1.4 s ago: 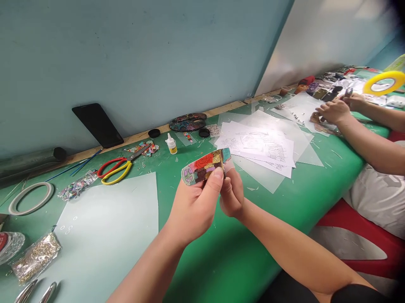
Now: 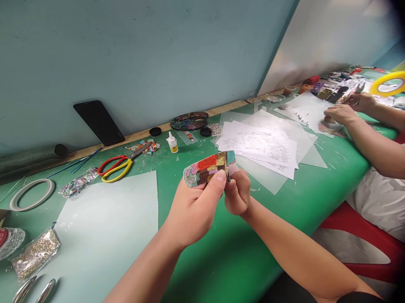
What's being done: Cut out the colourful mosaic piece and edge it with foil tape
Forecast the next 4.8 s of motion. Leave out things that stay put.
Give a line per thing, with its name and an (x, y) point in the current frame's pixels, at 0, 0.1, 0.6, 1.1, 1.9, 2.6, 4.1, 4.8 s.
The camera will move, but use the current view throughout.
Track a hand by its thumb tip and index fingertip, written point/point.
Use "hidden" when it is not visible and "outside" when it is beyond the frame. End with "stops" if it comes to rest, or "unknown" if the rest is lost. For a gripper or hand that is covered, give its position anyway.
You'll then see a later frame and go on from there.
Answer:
colourful mosaic piece: (209, 168) (209, 168) (208, 166) (196, 160) (209, 174) (204, 169) (205, 171) (206, 172)
dark craft knife with wide blade: (228, 169) (228, 169) (225, 166) (235, 167) (233, 169) (231, 168) (225, 172) (217, 173)
left hand: (225, 170)/(218, 196) (225, 171)/(218, 196) (225, 167)/(217, 193) (214, 162)/(209, 181) (215, 161)/(212, 176) (212, 164)/(207, 175) (208, 166)/(207, 181) (209, 164)/(209, 179)
right hand: (226, 183)/(217, 190) (226, 183)/(216, 191) (226, 179)/(216, 183) (228, 171)/(220, 165) (216, 168)/(216, 175) (215, 168)/(216, 172) (216, 168)/(218, 172) (216, 172)/(211, 175)

